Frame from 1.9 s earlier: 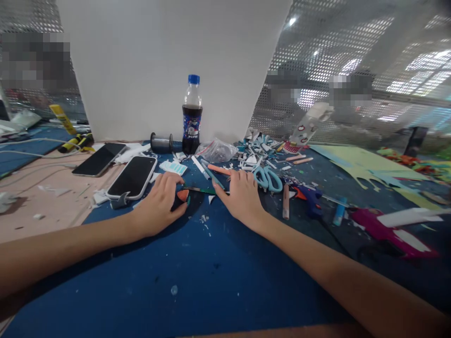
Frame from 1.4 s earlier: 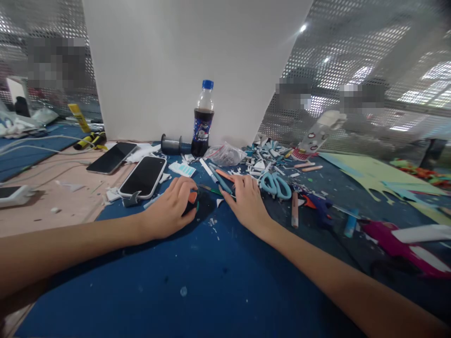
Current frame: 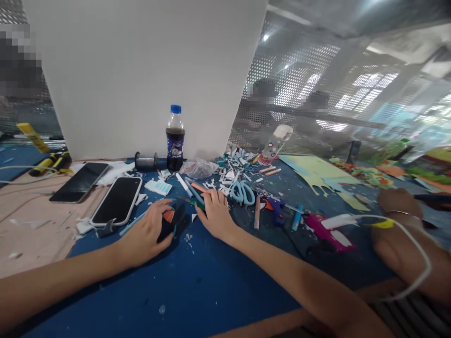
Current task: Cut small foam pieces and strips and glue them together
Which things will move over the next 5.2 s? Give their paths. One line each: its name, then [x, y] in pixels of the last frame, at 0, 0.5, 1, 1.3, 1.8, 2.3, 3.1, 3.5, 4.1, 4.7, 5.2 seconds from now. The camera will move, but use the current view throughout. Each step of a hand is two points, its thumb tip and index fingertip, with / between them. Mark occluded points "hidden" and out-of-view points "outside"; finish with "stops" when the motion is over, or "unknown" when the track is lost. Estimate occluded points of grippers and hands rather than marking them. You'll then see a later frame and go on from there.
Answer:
small white foam piece: hidden hidden hidden [126, 155] [125, 151] [140, 160] [166, 174] [183, 187] [188, 208] [187, 219] [183, 222]
left hand: [171, 228]/[172, 212] [160, 199]/[157, 196] unknown
right hand: [197, 204]/[201, 199] [197, 203]/[200, 196] [197, 204]/[200, 197] [197, 204]/[200, 197] [196, 204]/[200, 197] [196, 204]/[199, 196] [196, 204]/[199, 197] [195, 204]/[197, 198] [196, 207]/[195, 222] [225, 178]/[226, 189] [209, 194]/[212, 192]

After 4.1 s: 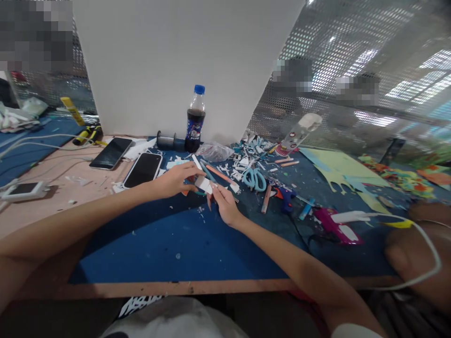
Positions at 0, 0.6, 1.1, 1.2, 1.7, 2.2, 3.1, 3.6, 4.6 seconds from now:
orange marker pen: [219, 174] [219, 174] [219, 174] [219, 172] [244, 184] [227, 195] [219, 191] [216, 192] [214, 190]
small white foam piece: [204, 185] [202, 196] [198, 197] [198, 197] [198, 197] [198, 197] [201, 192] [198, 195] [196, 196]
left hand: [198, 186]/[204, 178] [200, 203]/[197, 191] [194, 210]/[194, 190] [192, 207]/[192, 184] [189, 192]/[189, 176] [192, 196]/[190, 183] [190, 197]/[190, 183] [196, 207]/[192, 190] [199, 208]/[193, 187]
right hand: [212, 185]/[209, 198] [240, 164]/[240, 174] [223, 177]/[226, 176] [227, 175]/[226, 175] [238, 173]/[237, 174] [215, 192]/[214, 189] [207, 200]/[210, 190] [205, 201]/[206, 191] [203, 199]/[206, 190]

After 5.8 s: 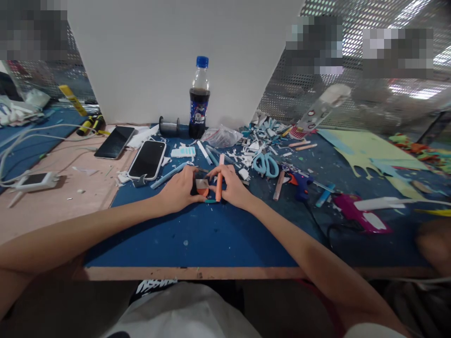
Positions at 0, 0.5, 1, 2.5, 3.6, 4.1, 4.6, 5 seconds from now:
orange marker pen: [220, 178] [240, 191] [230, 213] [226, 175] [223, 182] [235, 171] [228, 171] [228, 174]
small white foam piece: [202, 184] [203, 183] [203, 179] [202, 182] [204, 182] [196, 177] [205, 185] [203, 184]
left hand: [206, 198]/[199, 174] [200, 187]/[203, 173] [204, 203]/[199, 202] [199, 201]/[193, 179] [196, 187]/[190, 177] [194, 180]/[186, 172] [202, 188]/[197, 171] [201, 189]/[194, 171]
right hand: [209, 187]/[210, 177] [228, 181]/[222, 197] [223, 213]/[229, 228] [216, 188]/[218, 178] [211, 201]/[215, 186] [219, 178]/[229, 171] [213, 178]/[226, 177] [213, 183]/[226, 179]

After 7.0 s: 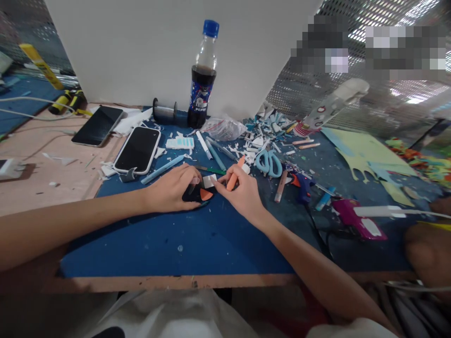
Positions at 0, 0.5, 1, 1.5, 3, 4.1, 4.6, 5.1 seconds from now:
orange marker pen: [235, 174] [240, 167] [238, 166] [233, 166] [248, 164] [239, 169] stops
small white foam piece: [209, 181] [211, 183] [210, 181] [202, 176] [215, 168] [209, 179] [211, 178] [213, 176]
white foam piece with blue stripes: [180, 143] [180, 143] [180, 143] [180, 143] [180, 143] [193, 140] [210, 179] [216, 181]
orange triangular piece: [206, 194] [204, 194] [200, 194] [198, 193] hidden hidden [167, 137] [167, 137]
left hand: [200, 201]/[196, 188] [199, 200]/[197, 186] [195, 197]/[191, 186] [186, 189]/[175, 180] [179, 134]/[174, 126] [180, 154]/[170, 139] [200, 181]/[193, 168] [211, 188]/[203, 171]
right hand: [215, 180]/[231, 183] [221, 192]/[224, 174] [217, 192]/[227, 177] [211, 185]/[228, 177] [221, 177]/[241, 174] [215, 191]/[233, 181] [219, 178]/[237, 175] [218, 178]/[235, 177]

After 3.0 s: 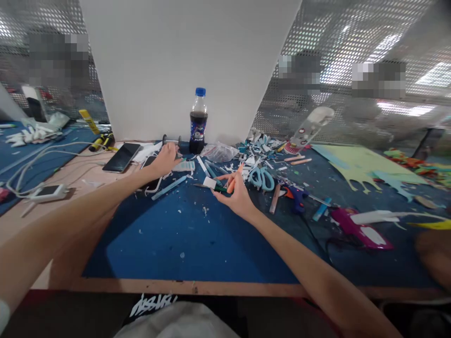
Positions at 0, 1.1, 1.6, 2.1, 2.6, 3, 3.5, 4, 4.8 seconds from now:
orange marker pen: [235, 178] [229, 183] [229, 186] [227, 184] [223, 185] [224, 185] [225, 186] [228, 186] [229, 189]
small white foam piece: [209, 183] [205, 193] [206, 191] [207, 190] stops
white foam piece with blue stripes: [185, 166] [191, 162] [204, 191] [209, 193] [210, 204] [209, 203] [209, 203] [211, 202] [217, 201]
left hand: [182, 159]/[177, 154] [182, 173]/[173, 163] [197, 194]/[191, 183] [207, 200]/[199, 186] [206, 210]/[200, 189] [207, 211]/[199, 189] [209, 210]/[197, 188] [207, 204]/[196, 186] [214, 214]/[206, 193]
right hand: [215, 191]/[231, 187] [211, 202]/[224, 193] [211, 189]/[227, 187] [210, 190]/[225, 189] [206, 195]/[220, 191] [206, 195]/[222, 191] [209, 195]/[223, 192] [212, 191]/[225, 188] [215, 185]/[226, 189]

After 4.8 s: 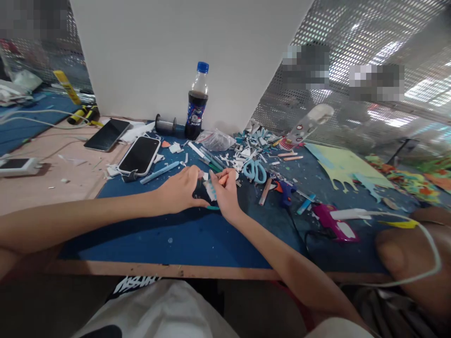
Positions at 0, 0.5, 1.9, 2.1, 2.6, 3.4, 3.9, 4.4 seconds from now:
orange marker pen: [224, 178] [219, 180] [213, 170] [215, 168] [206, 165] stops
small white foam piece: [205, 176] [205, 176] [187, 178] [187, 178] stops
white foam piece with blue stripes: [210, 190] [202, 190] [181, 194] stops
left hand: [207, 202]/[200, 181] [200, 201]/[193, 183] [172, 202]/[164, 187] [172, 198]/[164, 184] [175, 199]/[167, 180] [175, 200]/[167, 183] [175, 199]/[165, 183] [175, 201]/[166, 192]
right hand: [210, 173]/[221, 178] [204, 178]/[215, 180] [195, 182]/[208, 179] [197, 179]/[211, 177] [188, 178]/[202, 175] [184, 176]/[201, 172] [185, 177]/[202, 172] [184, 178]/[197, 171]

